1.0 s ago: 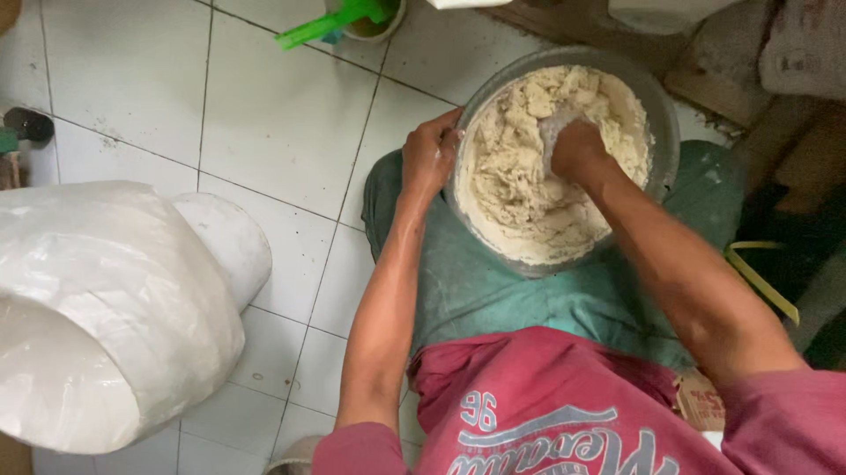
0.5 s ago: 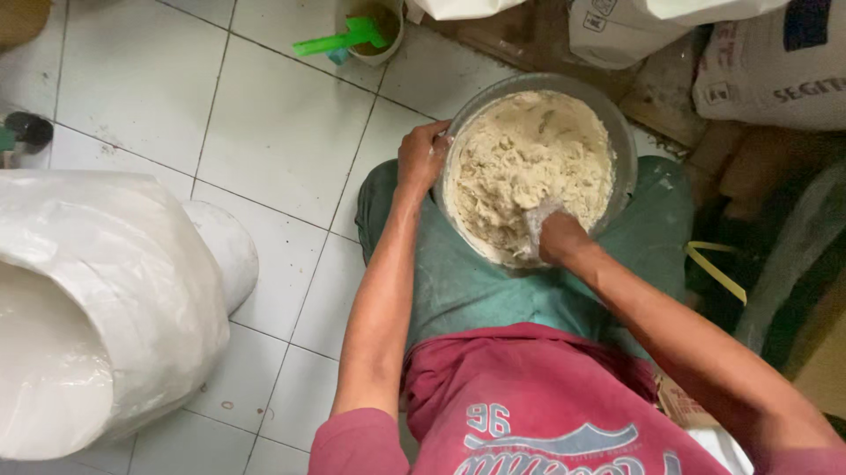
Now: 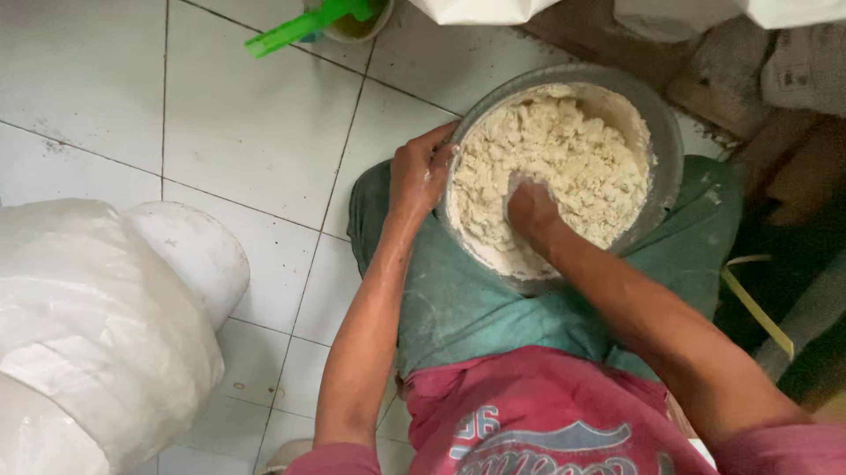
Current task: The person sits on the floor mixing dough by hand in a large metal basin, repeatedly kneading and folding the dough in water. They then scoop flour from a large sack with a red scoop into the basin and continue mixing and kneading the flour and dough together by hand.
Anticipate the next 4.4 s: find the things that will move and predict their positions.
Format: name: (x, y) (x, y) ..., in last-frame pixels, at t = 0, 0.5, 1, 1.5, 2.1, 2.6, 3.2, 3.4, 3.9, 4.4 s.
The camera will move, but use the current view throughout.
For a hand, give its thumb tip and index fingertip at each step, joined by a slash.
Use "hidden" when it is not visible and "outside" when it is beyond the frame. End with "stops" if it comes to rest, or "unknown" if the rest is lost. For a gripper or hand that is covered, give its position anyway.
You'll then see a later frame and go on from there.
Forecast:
pale lumpy dough: (551, 172) (549, 160) (557, 169) (555, 161) (540, 159) (543, 155) (537, 161) (539, 151) (550, 155) (548, 150)
left hand: (453, 147)/(454, 122) (459, 119)/(457, 99) (457, 143)/(457, 125) (454, 120)/(454, 102) (438, 144)/(439, 128) (446, 119)/(446, 64) (439, 168)/(441, 128) (436, 148)/(443, 108) (443, 155)/(446, 114) (441, 156)/(445, 118)
right hand: (513, 209)/(518, 205) (556, 211)/(556, 201) (493, 219)/(477, 190) (550, 209)/(531, 192) (554, 161)/(547, 150) (536, 211)/(522, 180) (557, 143)/(569, 139) (541, 165)/(553, 167) (506, 219)/(502, 206) (503, 179)/(510, 178)

